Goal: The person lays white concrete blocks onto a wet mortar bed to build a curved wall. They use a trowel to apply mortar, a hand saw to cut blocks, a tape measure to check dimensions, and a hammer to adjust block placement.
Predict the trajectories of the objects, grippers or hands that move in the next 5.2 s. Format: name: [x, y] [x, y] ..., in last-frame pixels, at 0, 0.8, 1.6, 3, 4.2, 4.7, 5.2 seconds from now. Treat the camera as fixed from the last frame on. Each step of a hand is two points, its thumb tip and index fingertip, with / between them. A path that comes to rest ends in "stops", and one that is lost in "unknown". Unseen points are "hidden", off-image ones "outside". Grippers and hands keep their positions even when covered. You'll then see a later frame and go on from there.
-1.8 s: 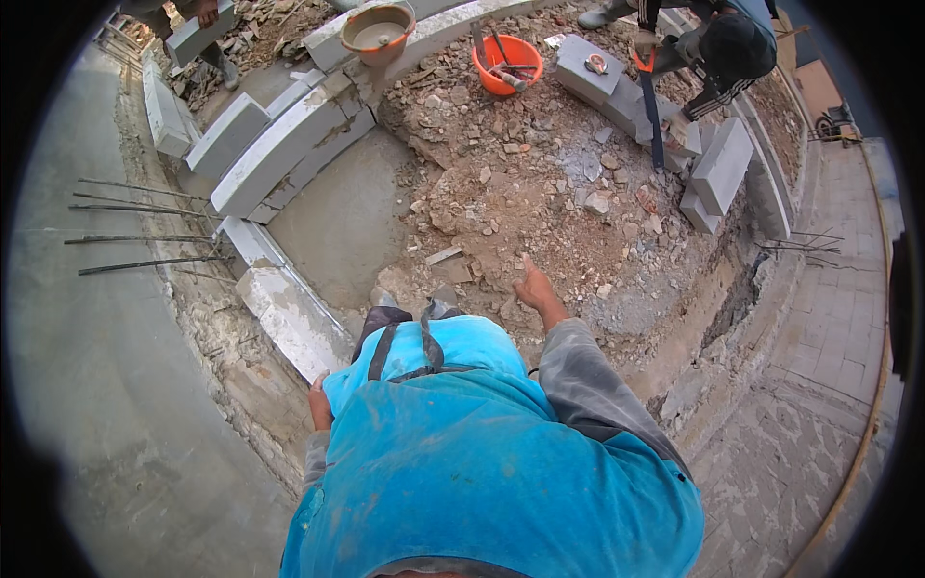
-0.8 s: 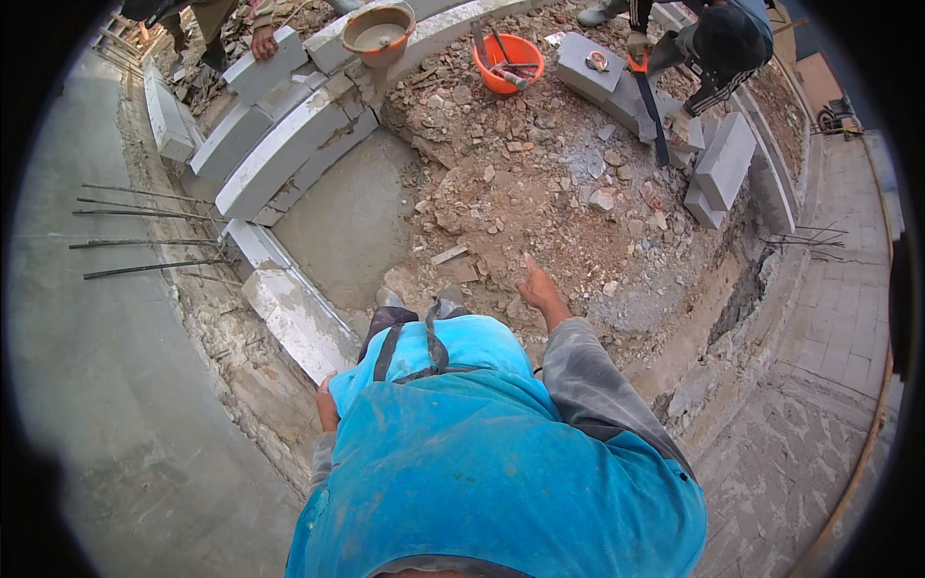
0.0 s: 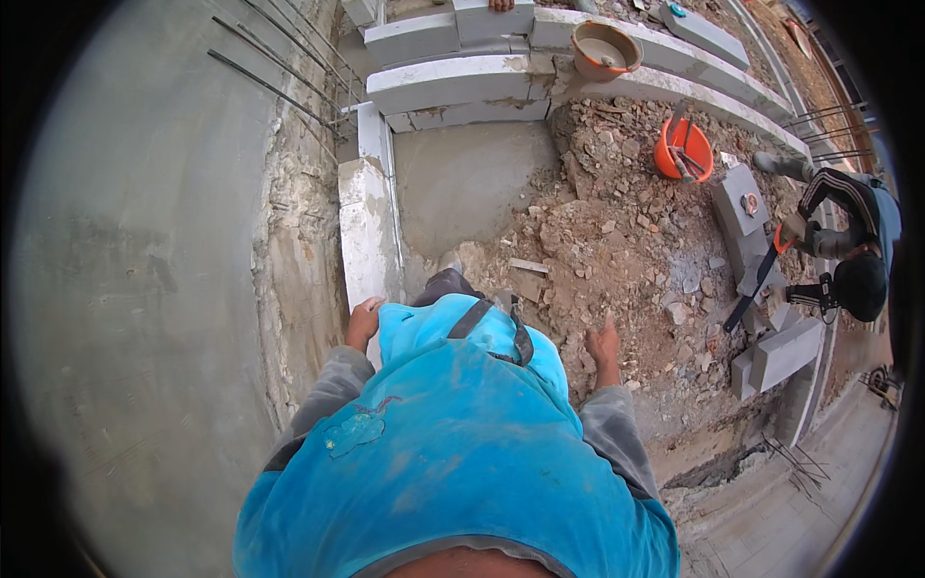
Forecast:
left hand: [384, 304]/[382, 299] [394, 310]/[394, 304] [380, 299]/[386, 289] [382, 294]/[388, 289] [384, 283]/[387, 272] [389, 277]/[392, 270] [388, 268]/[389, 262]
right hand: [590, 329]/[609, 309] [597, 329]/[617, 307] [588, 333]/[610, 316] [589, 330]/[613, 312] [588, 323]/[614, 306] [592, 330]/[616, 317] [604, 330]/[631, 324]

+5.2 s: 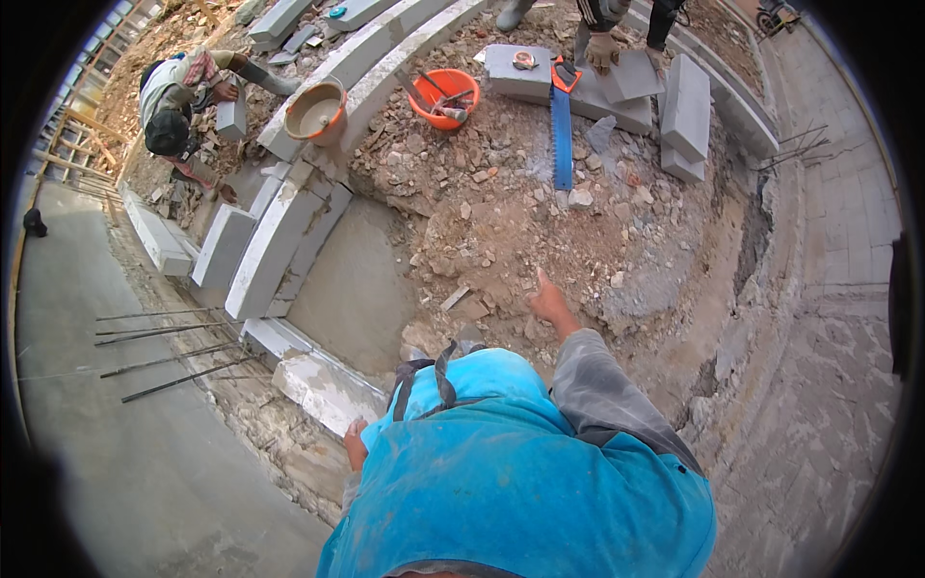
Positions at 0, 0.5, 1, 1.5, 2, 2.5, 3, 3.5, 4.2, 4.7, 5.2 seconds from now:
cut white concrete block: [633, 77] [633, 77] [633, 77] [449, 183] [374, 332] [315, 425] stops
wooden-handled trowel: [324, 120] [324, 120] [324, 120] [324, 120] [324, 120] [324, 120] [324, 120] [324, 120] [320, 121] [333, 117] [303, 121]
left hand: [362, 423]/[361, 417] [360, 415]/[359, 409] [352, 388]/[349, 381] [412, 249]/[397, 243] [386, 352]/[354, 362] [348, 432]/[303, 434] [346, 434]/[306, 445] [342, 427]/[306, 446] [336, 380]/[296, 394] [338, 357]/[302, 364] [307, 371]/[292, 392]
right hand: [528, 294]/[541, 264] [558, 229]/[585, 220] [577, 133]/[598, 144] [503, 214]/[502, 203] [439, 348]/[451, 338] [533, 296]/[540, 277] [475, 324]/[476, 301] [480, 275]/[484, 254] [330, 118]/[342, 105] [347, 108]/[359, 100] [340, 119]/[346, 110]

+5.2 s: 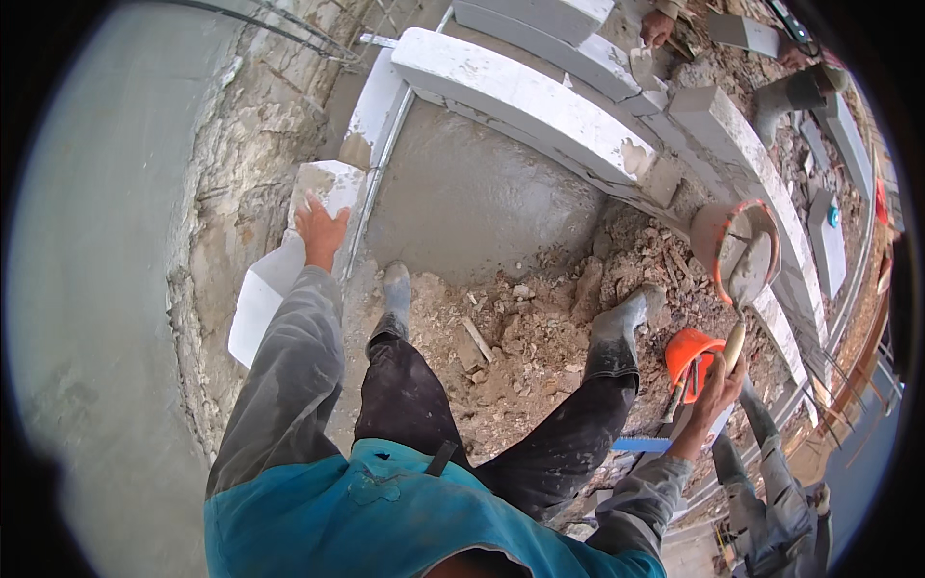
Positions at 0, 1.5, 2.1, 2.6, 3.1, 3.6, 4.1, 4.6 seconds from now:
wooden-handled trowel: [743, 292] [386, 84] [400, 90] [391, 86] [394, 124] [394, 96] [418, 222] [565, 246]
left hand: [341, 212]/[302, 193] [340, 192]/[298, 197] unknown
right hand: [717, 351]/[725, 344] [397, 122]/[412, 98] [410, 123]/[422, 102] [413, 120]/[422, 98] [419, 159]/[424, 138] [411, 137]/[421, 117] [447, 264]/[456, 250] [570, 308]/[575, 302]

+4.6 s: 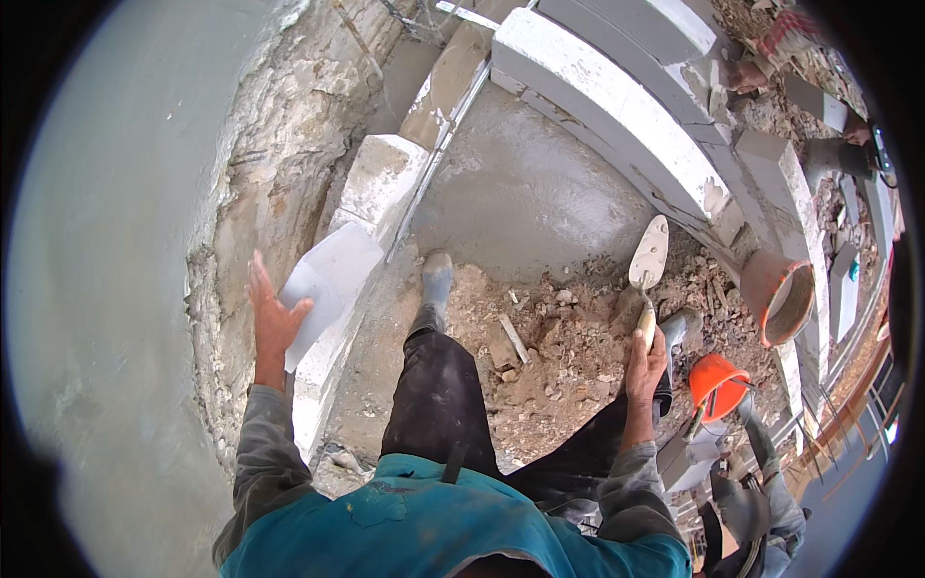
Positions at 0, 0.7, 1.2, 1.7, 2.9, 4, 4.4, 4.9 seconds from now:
cut white concrete block: [327, 286] [306, 282] [319, 295] [334, 304] [329, 303] [317, 280] [326, 283] [347, 162]
wooden-handled trowel: [647, 272] [776, 299] [593, 200] [451, 84] [436, 144] [773, 302] hidden hidden
left hand: [312, 304]/[257, 256] [302, 336]/[254, 289] [324, 335]/[269, 296] [329, 340]/[275, 302] [334, 335]/[273, 305] [304, 341]/[258, 292] [313, 346]/[266, 294] [332, 230]/[265, 149]
right hand: [639, 330]/[641, 322] [773, 335]/[770, 329] [610, 273]/[616, 249] [462, 115]/[467, 114] [462, 175]/[471, 158] [764, 318]/[781, 319] [623, 143]/[641, 106] [624, 157]/[633, 110]

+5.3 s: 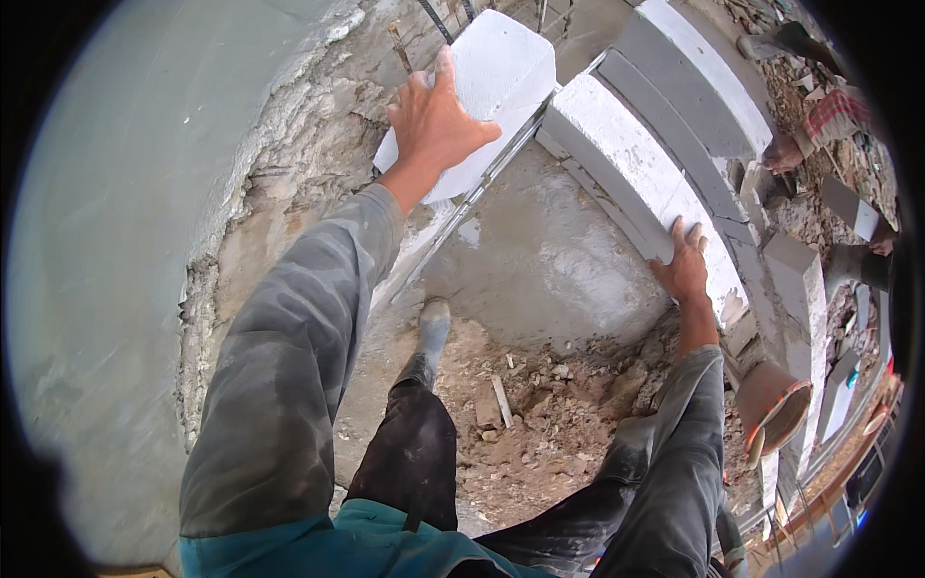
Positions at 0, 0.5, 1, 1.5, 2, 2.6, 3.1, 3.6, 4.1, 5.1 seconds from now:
cut white concrete block: [477, 98] [496, 86] [508, 90] [511, 94] [506, 104] [506, 104] [506, 104] [506, 104] [506, 104] [520, 117]
left hand: [489, 130]/[442, 54] [509, 119]/[477, 59] [525, 120]/[493, 63] [533, 127]/[501, 66] [456, 194]/[406, 139] [419, 271]/[380, 223] [404, 251]/[370, 216] [392, 243]/[361, 209] [394, 248]/[372, 220] [501, 103]/[507, 121]

